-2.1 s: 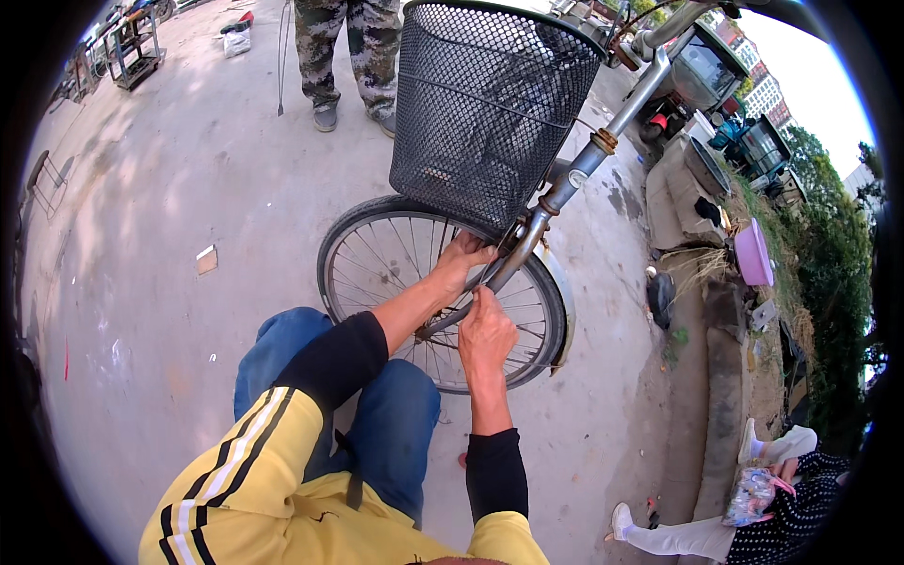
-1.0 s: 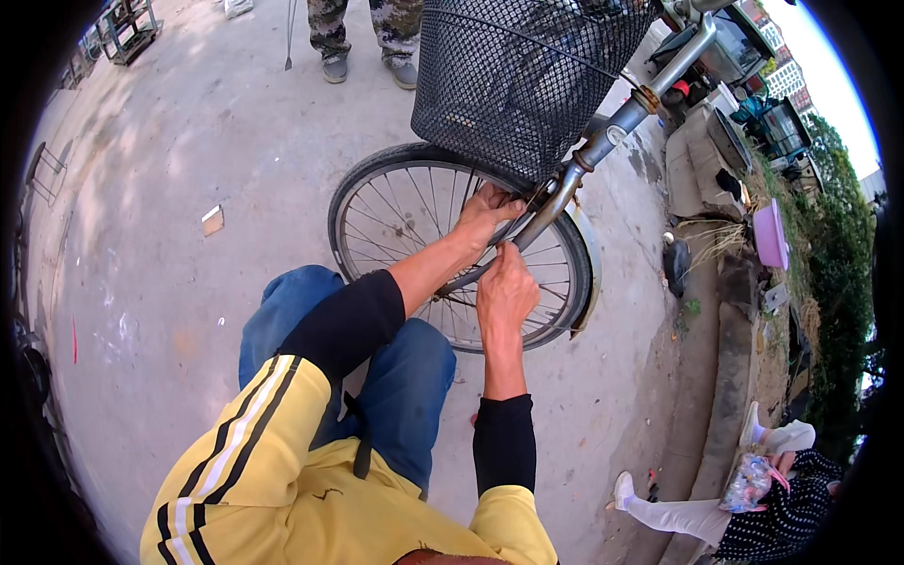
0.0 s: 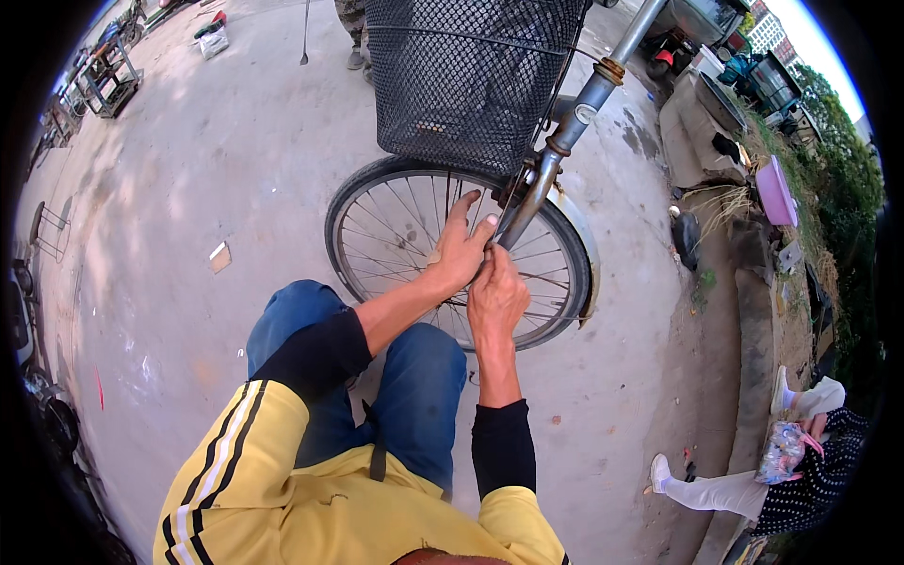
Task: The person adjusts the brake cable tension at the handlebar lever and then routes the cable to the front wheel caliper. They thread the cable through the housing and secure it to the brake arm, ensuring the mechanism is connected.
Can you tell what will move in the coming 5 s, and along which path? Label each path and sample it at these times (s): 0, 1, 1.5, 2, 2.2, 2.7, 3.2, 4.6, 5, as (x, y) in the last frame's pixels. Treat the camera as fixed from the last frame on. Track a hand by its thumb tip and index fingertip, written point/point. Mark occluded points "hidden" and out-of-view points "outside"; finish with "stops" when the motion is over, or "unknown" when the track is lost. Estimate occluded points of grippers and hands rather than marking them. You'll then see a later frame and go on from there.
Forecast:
long silver brake cable: hidden (481, 358) (497, 153) (494, 158) (485, 169) (477, 225) stops
short curled dark wire: (470, 376) (470, 376) (470, 376) (469, 376) (476, 374) (501, 370) (512, 388) (498, 425) (514, 427)
small rusty cable clamp bolt: hidden (484, 383) (484, 383) (474, 374) (484, 376) (526, 372) (537, 382) (534, 406) (547, 407)
left hand: (490, 213)/(478, 194) (491, 175)/(496, 173) (489, 174)/(495, 174) (489, 186)/(491, 184) (493, 203)/(483, 187) (500, 371)/(520, 359) (507, 377)/(518, 373) (488, 404)/(495, 400) (501, 401)/(513, 397)
right hand: (491, 254)/(488, 248) (475, 415)/(473, 411) (467, 390)/(470, 390) (462, 377)/(469, 376) (470, 375)/(474, 375) (500, 382)/(504, 376) (511, 392)/(509, 388) (503, 417)/(499, 414) (521, 420)/(517, 415)

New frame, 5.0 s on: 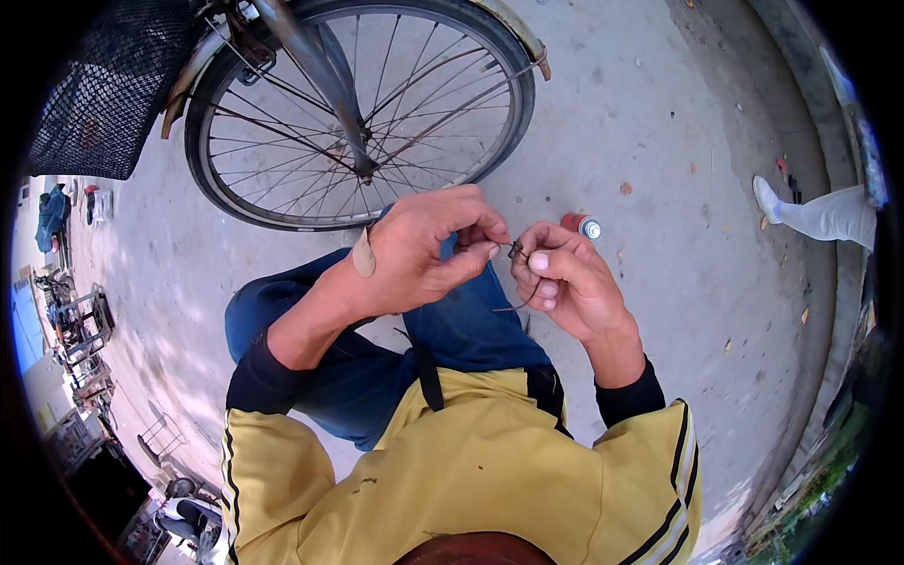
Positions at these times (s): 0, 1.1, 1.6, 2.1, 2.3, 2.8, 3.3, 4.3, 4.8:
short curled dark wire: (520, 282) (499, 279) (512, 258) (569, 259) (567, 278) hidden hidden (515, 298) (515, 298)
small rusty cable clamp bolt: (516, 250) (467, 267) (432, 251) (410, 217) (409, 191) (426, 198) (442, 182) (492, 221) hidden
left hand: (484, 253)/(496, 237) (480, 275)/(495, 255) (457, 264)/(460, 248) (425, 226)/(429, 211) (417, 212)/(420, 196) (440, 210)/(448, 200) (456, 194)/(461, 181) (479, 224)/(477, 217) (460, 222)/(462, 218)
right hand: (535, 258)/(525, 253) (515, 270)/(507, 256) (529, 270)/(524, 259) (579, 259)/(581, 249) (576, 274)/(576, 266) (515, 254)/(513, 234) (467, 207)/(471, 177) (550, 285)/(553, 295) (561, 314)/(551, 322)

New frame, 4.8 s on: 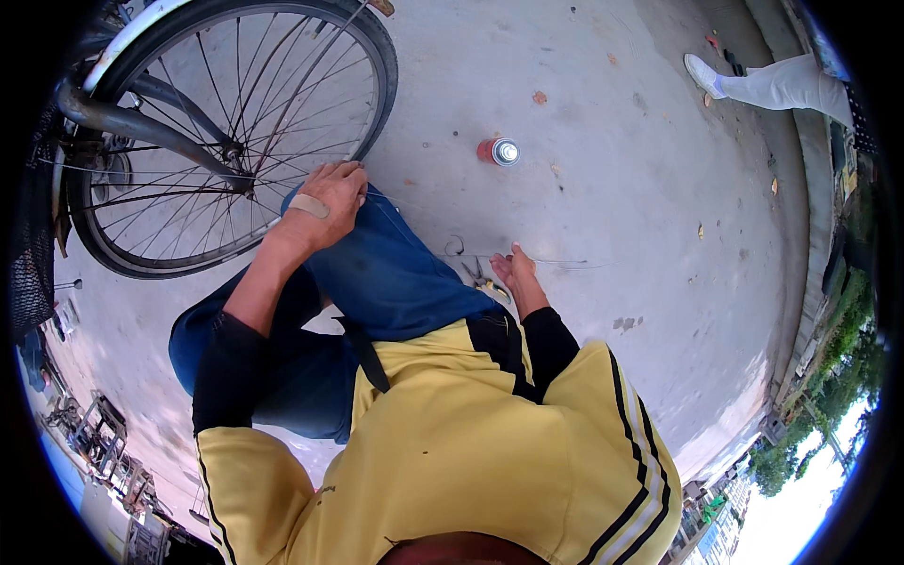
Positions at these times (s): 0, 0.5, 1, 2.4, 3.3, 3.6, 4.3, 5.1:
long silver brake cable: (388, 202) (316, 191) hidden (333, 94) (291, 114) (283, 122) (297, 130) (227, 353)
small rusty cable clamp bolt: hidden hidden hidden (284, 132) (224, 114) (214, 121) (244, 138) (325, 196)
left hand: (357, 195)/(358, 190) (371, 200)/(367, 198) (351, 191)/(350, 182) (271, 149)/(285, 135) (202, 133)/(226, 110) (193, 142)/(214, 114) (235, 158)/(245, 141) unknown
right hand: (512, 243)/(506, 253) (551, 256)/(546, 250) (694, 207)/(690, 188) (275, 69)/(267, 77) (268, 147)/(267, 138) (266, 156)/(262, 145) (263, 147)/(259, 119) (340, 194)/(320, 193)

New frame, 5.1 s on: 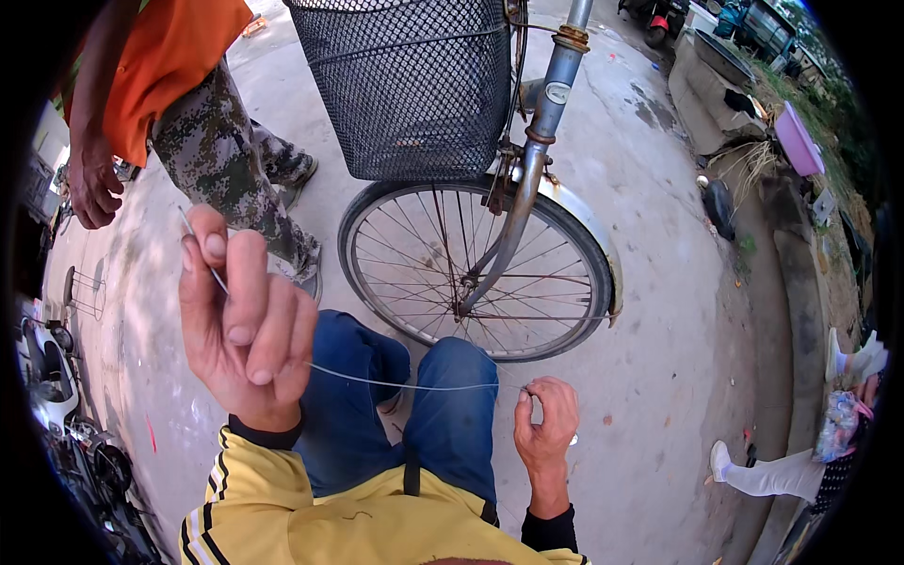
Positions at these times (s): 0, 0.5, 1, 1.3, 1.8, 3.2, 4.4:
long silver brake cable: (395, 384) (382, 438) (558, 437) (521, 364) (518, 387) (501, 201) (531, 193)
small rusty cable clamp bolt: (527, 388) (579, 351) (625, 330) (568, 319) (592, 223) hidden hidden
left hand: (179, 253)/(209, 262) (168, 483)/(163, 481) (237, 420)/(220, 393) (480, 423)/(477, 364) (415, 471)/(432, 455) (270, 390)/(272, 379) (490, 219)/(474, 183)
right hand: (529, 394)/(533, 388) (581, 353)/(589, 346) (630, 336)/(643, 330) (569, 324)/(585, 321) (600, 226)/(607, 215) (501, 168)/(498, 168) (528, 183)/(533, 168)

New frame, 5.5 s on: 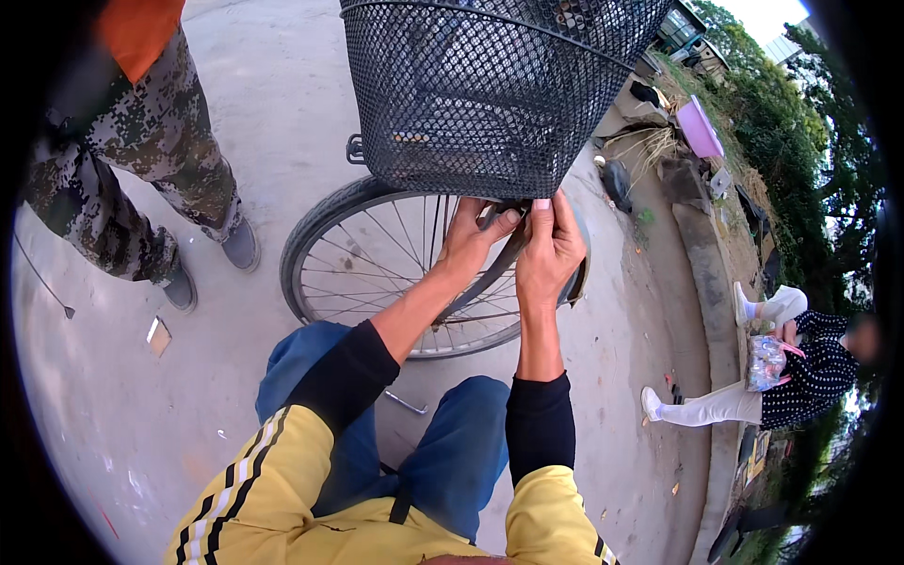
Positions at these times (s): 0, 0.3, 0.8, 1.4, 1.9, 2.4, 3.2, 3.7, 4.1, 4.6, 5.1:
left hand: (517, 213)/(500, 180) (520, 214)/(513, 191) (513, 205)/(495, 182) (487, 200)/(476, 175) (491, 196)/(480, 176) (499, 197)/(484, 175) (502, 200)/(484, 176) (502, 200)/(489, 179) (498, 200)/(486, 179) (490, 198)/(486, 182) (487, 199)/(483, 185)
right hand: (542, 198)/(547, 179) (543, 204)/(552, 185) (545, 198)/(552, 179) (523, 197)/(529, 177) (529, 179)/(524, 180) (532, 193)/(533, 189) (530, 193)/(532, 194) (519, 201)/(526, 192) (518, 199)/(522, 198) (512, 200)/(518, 198) (507, 205)/(510, 194)

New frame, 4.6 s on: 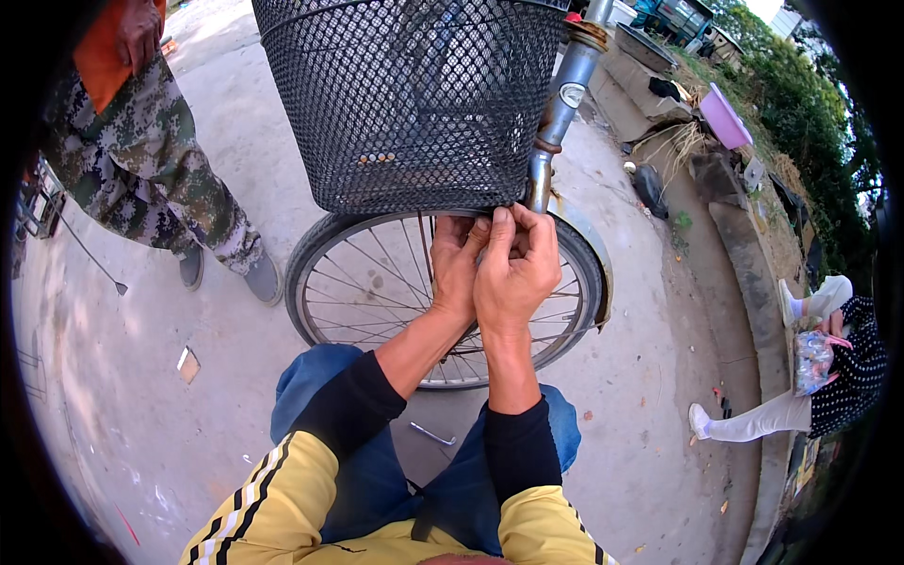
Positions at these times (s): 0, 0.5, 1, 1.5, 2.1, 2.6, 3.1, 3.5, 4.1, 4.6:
long silver brake cable: hidden (501, 211) hidden hidden hidden hidden hidden hidden hidden (432, 237)
left hand: (485, 215)/(481, 198) (482, 216)/(479, 201) (486, 218)/(480, 203) (470, 214)/(470, 201) (478, 220)/(475, 203) (484, 219)/(476, 196) (479, 216)/(477, 200) (473, 216)/(474, 203) (450, 207)/(464, 208) (434, 194)/(449, 185)
right hand: (504, 214)/(511, 211) (500, 221)/(504, 208) (503, 219)/(504, 219) (491, 218)/(496, 217) (493, 219)/(493, 219) (499, 214)/(503, 207) (501, 215)/(509, 207) (495, 218)/(504, 212) (534, 240)/(541, 249) (525, 435)/(527, 432)

